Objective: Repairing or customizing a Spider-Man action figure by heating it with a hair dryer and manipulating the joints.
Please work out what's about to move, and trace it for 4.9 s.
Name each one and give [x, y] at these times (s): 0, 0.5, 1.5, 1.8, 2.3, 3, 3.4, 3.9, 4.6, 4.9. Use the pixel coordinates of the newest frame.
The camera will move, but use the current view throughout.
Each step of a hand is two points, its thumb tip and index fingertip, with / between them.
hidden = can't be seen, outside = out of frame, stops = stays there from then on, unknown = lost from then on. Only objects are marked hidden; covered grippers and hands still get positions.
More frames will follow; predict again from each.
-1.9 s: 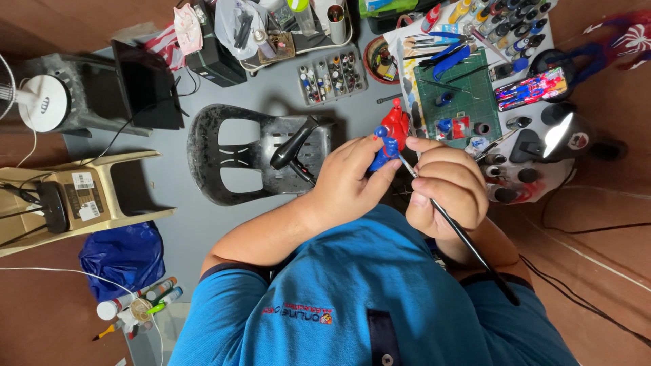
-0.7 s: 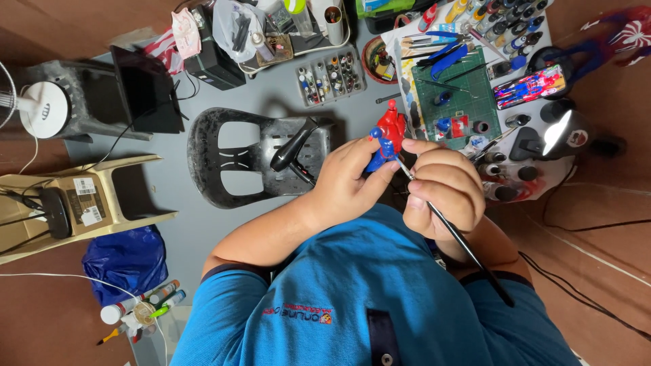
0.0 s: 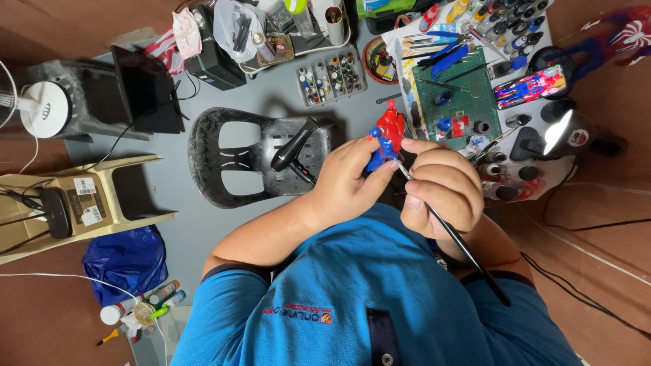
small red and blue Spider-Man action figure: [386, 140] [382, 134] [378, 132] [372, 126] [383, 127] [382, 124] [383, 123] [384, 123] [328, 152] [329, 153]
long black-handled paintbrush: [451, 232] [488, 231] [493, 220] [504, 207] [471, 191] [448, 196] [444, 194] [444, 192] [475, 128] [469, 127]
left hand: [396, 160]/[391, 142] [394, 159]/[399, 132] [392, 153]/[393, 130] [384, 146]/[384, 123] [391, 153]/[387, 131] [389, 147]/[380, 127] [389, 148]/[380, 126] [389, 147]/[381, 124] [339, 169]/[338, 162] [340, 171]/[338, 159]
right hand: [410, 189]/[406, 183] [448, 201]/[444, 191] [457, 193]/[450, 181] [473, 185]/[463, 175] [441, 174]/[433, 164] [417, 175]/[414, 161] [412, 170]/[411, 158] [411, 168]/[410, 156] [466, 126]/[461, 125] [459, 125]/[456, 124]

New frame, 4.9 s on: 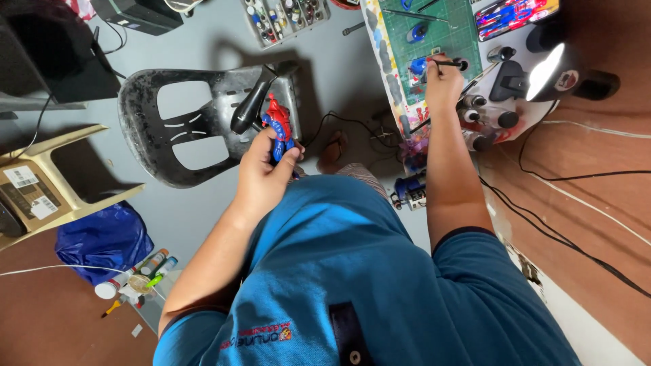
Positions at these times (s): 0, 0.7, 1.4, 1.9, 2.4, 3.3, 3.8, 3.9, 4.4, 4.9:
small red and blue Spider-Man action figure: [279, 130] [284, 118] [295, 107] [292, 104] [294, 109] [298, 114] stops
long black-handled paintbrush: [445, 63] [470, 57] [397, 162] [381, 161] [374, 170] [373, 178] [372, 180] stops
left hand: [294, 150]/[290, 136] [299, 140]/[286, 126] [308, 134]/[295, 111] [303, 132]/[288, 107] [304, 138]/[290, 111] [307, 142]/[293, 116] stops
right hand: [434, 62]/[430, 60] [453, 52]/[444, 44] [356, 153]/[348, 139] [333, 147]/[331, 134] [326, 154]/[324, 138] [324, 160]/[325, 144] stops

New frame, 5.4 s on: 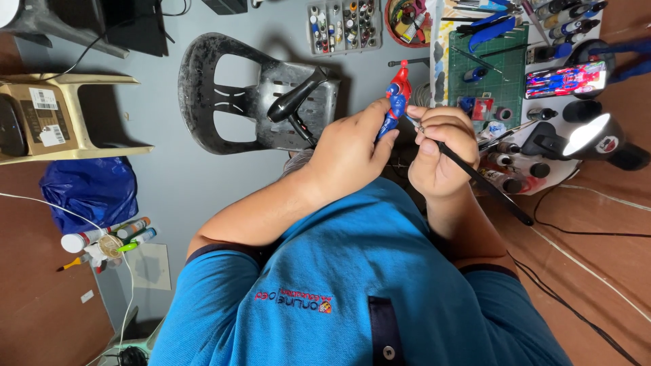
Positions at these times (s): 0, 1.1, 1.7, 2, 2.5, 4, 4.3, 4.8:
small red and blue Spider-Man action figure: [397, 103] [393, 107] [390, 118] [388, 119] [390, 119] [387, 105] stops
long black-handled paintbrush: [468, 169] [509, 179] [482, 199] [474, 195] [470, 191] [519, 164] [514, 153] [498, 152]
left hand: [394, 128]/[391, 102] [398, 136]/[408, 110] [394, 146]/[406, 119] [394, 145]/[405, 120] [396, 144]/[409, 118] [390, 130]/[408, 106] [385, 119]/[405, 97] [387, 122]/[406, 99]
right hand: [427, 140]/[426, 130] [464, 159]/[455, 142] [431, 163]/[429, 150] [425, 160]/[424, 146] [421, 155]/[421, 142] [470, 142]/[457, 131] [468, 133]/[459, 123] [455, 128]/[448, 118]

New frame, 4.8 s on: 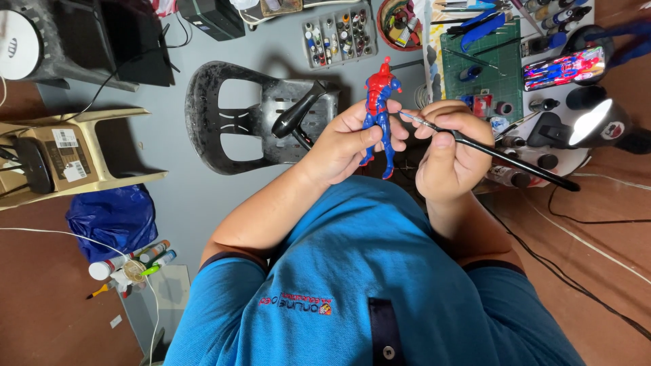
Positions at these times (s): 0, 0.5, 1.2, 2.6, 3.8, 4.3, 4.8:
small red and blue Spider-Man action figure: [378, 112] [381, 108] [325, 116] [374, 108] [255, 95] [221, 58] [249, 14]
long black-handled paintbrush: [489, 150] [482, 120] [449, 138] hidden hidden hidden [442, 139]
left hand: [381, 131]/[398, 107] [392, 128]/[395, 102] [334, 130]/[334, 116] [383, 128]/[383, 110] [271, 117]/[267, 100] [231, 83]/[238, 68] [261, 49]/[263, 10]
right hand: [445, 132]/[438, 123] [452, 113]/[442, 106] [454, 122]/[452, 116] [483, 118]/[488, 109] outside [317, 195]/[318, 184] [294, 88]/[309, 61]

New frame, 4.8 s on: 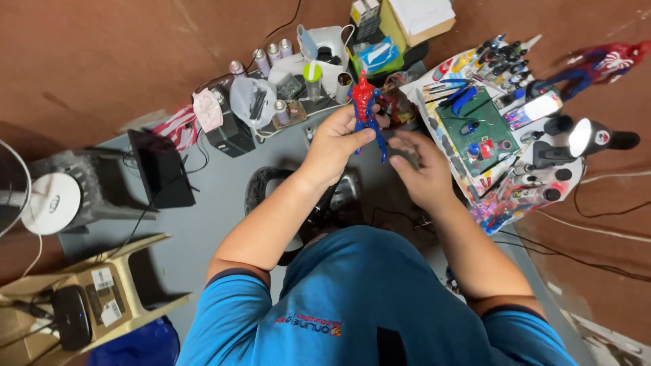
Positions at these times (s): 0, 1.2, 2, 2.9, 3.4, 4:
small red and blue Spider-Man action figure: [365, 112] [399, 112] [389, 103] [443, 102] [414, 91] [393, 101]
left hand: [375, 132]/[376, 107] [396, 125]/[406, 105] [379, 125]/[383, 101] [371, 128]/[380, 114] [385, 114]/[390, 90] [387, 97]/[398, 84]
right hand: [391, 156]/[399, 135] [405, 130]/[400, 132] [389, 121]/[383, 126] [434, 119]/[416, 121] [414, 107]/[409, 109] [394, 119]/[394, 116]

